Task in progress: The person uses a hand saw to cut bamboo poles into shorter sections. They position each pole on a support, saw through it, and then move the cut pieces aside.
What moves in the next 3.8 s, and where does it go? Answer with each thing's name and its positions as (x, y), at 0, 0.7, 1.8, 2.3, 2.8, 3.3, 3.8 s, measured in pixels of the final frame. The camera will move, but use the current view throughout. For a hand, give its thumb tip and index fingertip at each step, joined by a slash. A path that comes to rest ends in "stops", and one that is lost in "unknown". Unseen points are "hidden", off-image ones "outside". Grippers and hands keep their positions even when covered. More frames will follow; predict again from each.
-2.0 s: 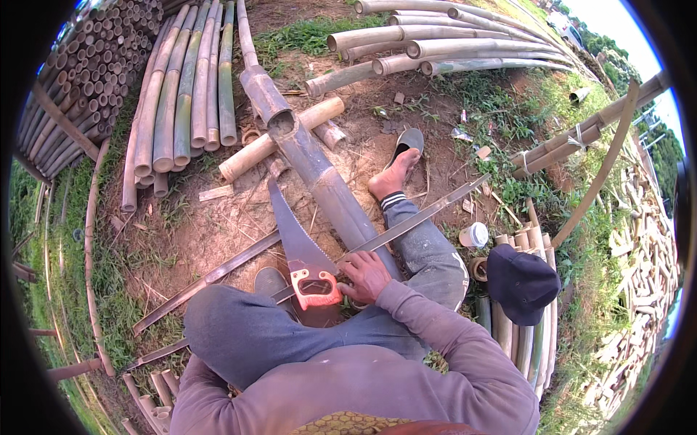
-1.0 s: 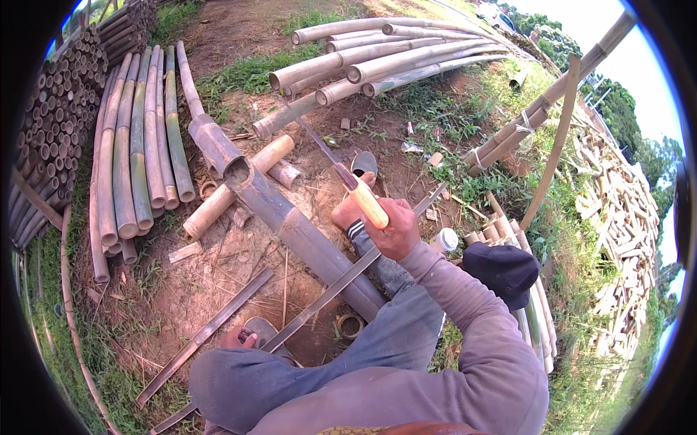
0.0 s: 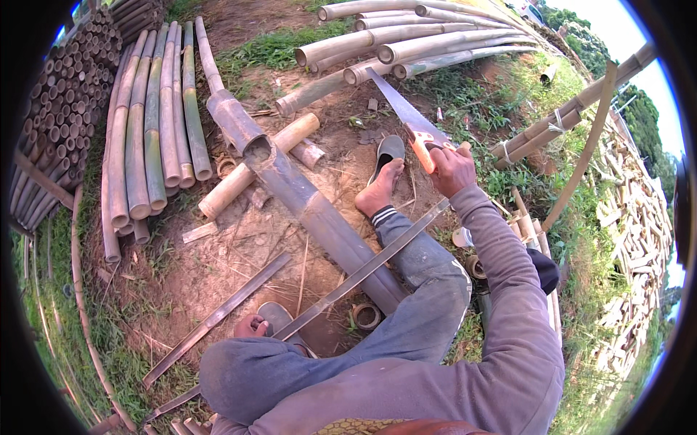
hand saw with orange handle: (412, 122) (455, 146) (423, 185) stops
long pale bamboo pole: (466, 55) (466, 55) (444, 66) (472, 88) (446, 125) (333, 177) (257, 193)
small curved bamboo scrap: hidden hidden hidden hidden hidden (444, 96) (235, 184)
left hand: (266, 324)/(262, 321) (260, 319)/(256, 316) (230, 372)/(226, 375) (228, 343)/(225, 345) (324, 228)/(310, 190) (167, 341)/(158, 305) (156, 307)/(169, 282)
right hand: (432, 164)/(434, 157) (453, 186)/(461, 179) (425, 76)/(426, 88) (452, 121)/(446, 124) (316, 246)/(309, 235) (403, 163)/(393, 169) (195, 243)/(196, 247)

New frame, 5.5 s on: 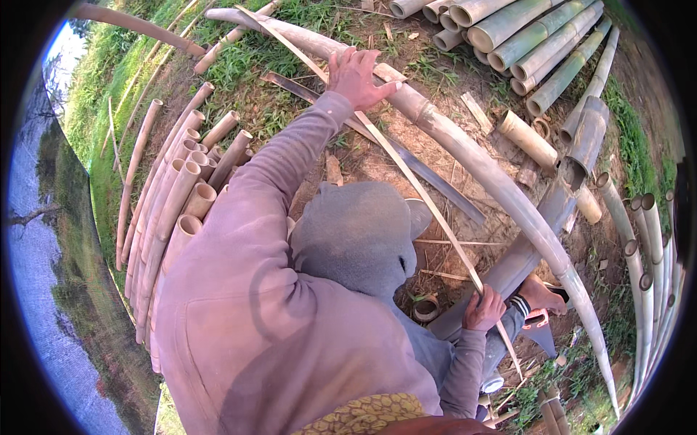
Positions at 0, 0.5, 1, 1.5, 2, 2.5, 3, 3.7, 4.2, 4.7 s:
long pale bamboo pole: (457, 139) (434, 113) (434, 113) (434, 113) (434, 113) (434, 113) (434, 113) (434, 113) (465, 154) (491, 179)
long thin split bamboo strip: (397, 161) (399, 174) (377, 134) (362, 124) (344, 123) (347, 124) (350, 116) (350, 111) (427, 142) (466, 173)
small curved bamboo scrap: (389, 74) (380, 25) (400, 62) stops
left hand: (394, 85)/(367, 53) (397, 29)/(370, 25) (340, 75)/(329, 78) (271, 38)/(276, 41) (249, 40)/(256, 43) (267, 57)/(273, 59) (274, 54)/(273, 52) (276, 50)/(273, 48) (367, 76)/(359, 51) (435, 139)/(467, 137)
right hand: (474, 292)/(486, 285) (468, 292)/(481, 281) (473, 281)/(490, 273) (490, 293)/(510, 279) (491, 277)/(502, 267) (469, 257)/(483, 238) (469, 242)/(482, 223) (470, 231)/(484, 212) (478, 215)/(493, 200) (477, 207)/(491, 194)

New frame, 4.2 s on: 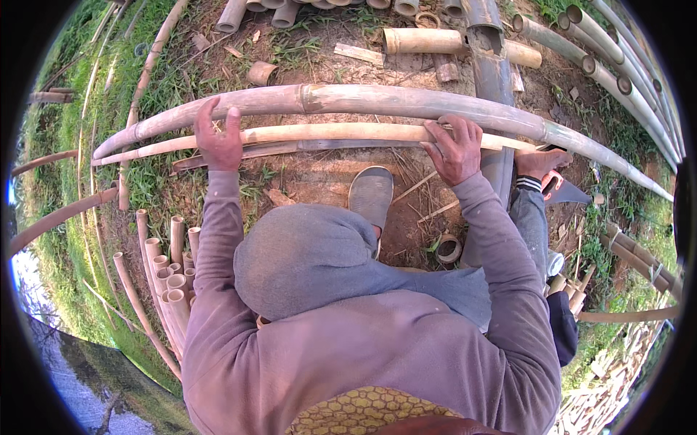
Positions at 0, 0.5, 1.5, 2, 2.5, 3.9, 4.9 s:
hand saw with orange handle: (563, 190) (563, 190) (563, 190) (563, 190) (563, 190) (551, 229) (533, 243)
long pale bamboo pole: (376, 100) (416, 100) (427, 77) (351, 54) (417, 66) (429, 62) (397, 60)
long thin split bamboo strip: (321, 132) (372, 124) (378, 70) (291, 59) (343, 57) (348, 49) (312, 53)
left hand: (236, 116)/(213, 102) (336, 114)/(360, 90) (331, 89)/(365, 54) (392, 72)/(377, 54) (378, 62)/(371, 43) (390, 83)/(376, 41) (394, 84)/(374, 43)
right hand: (425, 146)/(427, 124) (419, 140)/(420, 122) (478, 99)/(491, 69) (489, 87)/(496, 58) (546, 139)/(558, 138) (517, 300)/(522, 295) (511, 252)/(524, 253)

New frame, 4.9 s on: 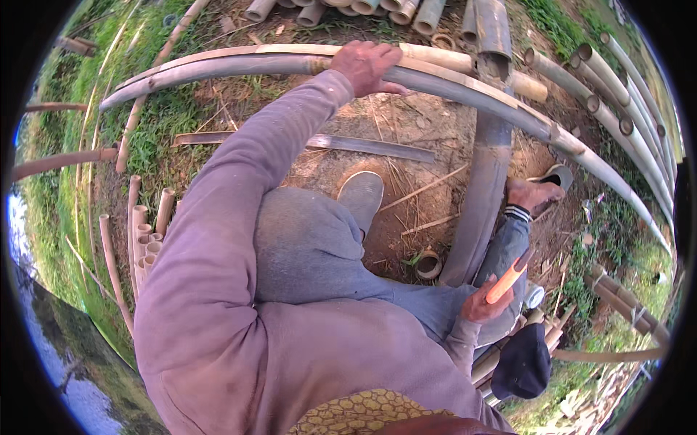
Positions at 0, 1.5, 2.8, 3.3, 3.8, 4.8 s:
hand saw with orange handle: (514, 272) (489, 241) stops
long pale bamboo pole: (414, 78) (399, 75) (358, 49) (346, 48) (349, 50) (358, 101)
long thin split bamboo strip: (338, 51) (325, 47) (280, 29) (267, 28) (272, 35) (282, 90)
left hand: (406, 95)/(396, 55) (409, 97)/(398, 57) (397, 69)/(398, 40) (392, 62)/(398, 39) (392, 62)/(396, 42) (279, 100)/(291, 100)
right hand: (490, 279)/(504, 282) (473, 108)/(484, 82) (470, 69)/(469, 56) (454, 64)/(455, 51) (458, 65)/(457, 51) (444, 112)/(453, 93)

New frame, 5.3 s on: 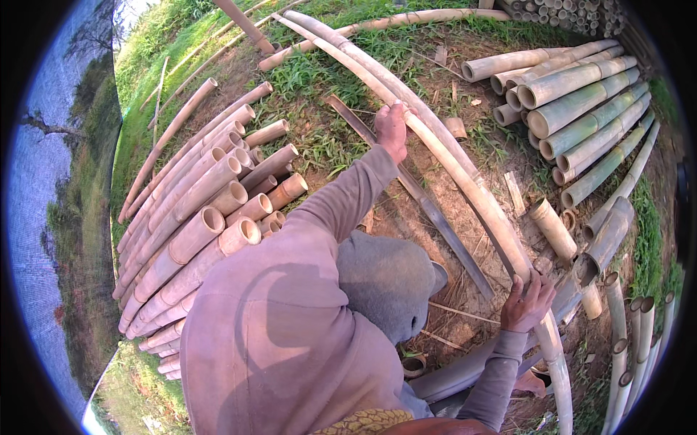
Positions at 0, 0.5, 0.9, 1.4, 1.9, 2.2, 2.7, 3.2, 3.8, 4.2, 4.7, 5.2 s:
hand saw with orange handle: (494, 387) (494, 387) (494, 387) (494, 387) (531, 379) (522, 390) (448, 419) (458, 403) (457, 401) (456, 401) (474, 433) (509, 389)
long pale bamboo pole: (481, 187) (482, 184) (480, 190) (519, 262) (527, 282) (530, 285) (527, 285) (527, 279) (526, 277) (527, 277) (529, 279) (522, 266)
long thin split bamboo strip: (436, 145) (438, 145) (439, 155) (526, 247) (523, 264) (525, 267) (521, 268) (517, 256) (516, 253) (517, 253) (462, 282) (480, 326)
left hand: (398, 100)/(404, 105) (409, 109)/(413, 112) (414, 119)/(419, 122) (489, 219)/(501, 203) (494, 233)/(509, 224) (498, 232)/(512, 222) (497, 227)/(513, 220) (496, 224)/(511, 216) (495, 220)/(510, 213) (495, 221)/(510, 213) (462, 265)/(477, 254) (543, 309)/(544, 280)
right hand: (519, 276)/(535, 270) (518, 286)/(534, 280) (519, 297)/(536, 288) (521, 284)/(536, 278) (497, 360)/(508, 371) (490, 383)/(491, 390) outside (398, 434)/(397, 430) (399, 429)/(397, 427) (399, 427)/(396, 425) outside (451, 405)/(457, 404)

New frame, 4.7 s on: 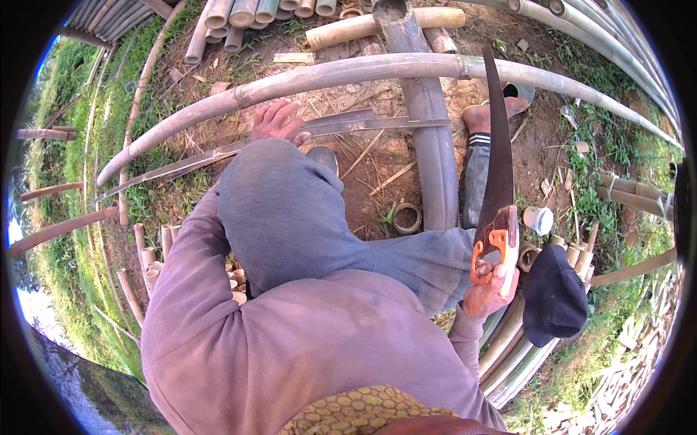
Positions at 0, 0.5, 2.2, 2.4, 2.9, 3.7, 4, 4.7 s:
hand saw with orange handle: (499, 185) (439, 122) (430, 145) (419, 90) (422, 79) (420, 100) (415, 84) (419, 81)
left hand: (307, 131)/(302, 113) (401, 64)/(378, 55) (405, 62)/(375, 66) (405, 58)/(380, 49) (331, 91)/(332, 50) (332, 82)/(335, 59) (342, 86)/(340, 60) (344, 90)/(341, 67)
right hand: (501, 267)/(494, 265) (447, 197)/(454, 191) (439, 202)/(439, 207) (429, 142)/(431, 148) (435, 127)/(440, 132) (444, 162)/(443, 171) (432, 134)/(434, 144) (434, 128)/(436, 135)

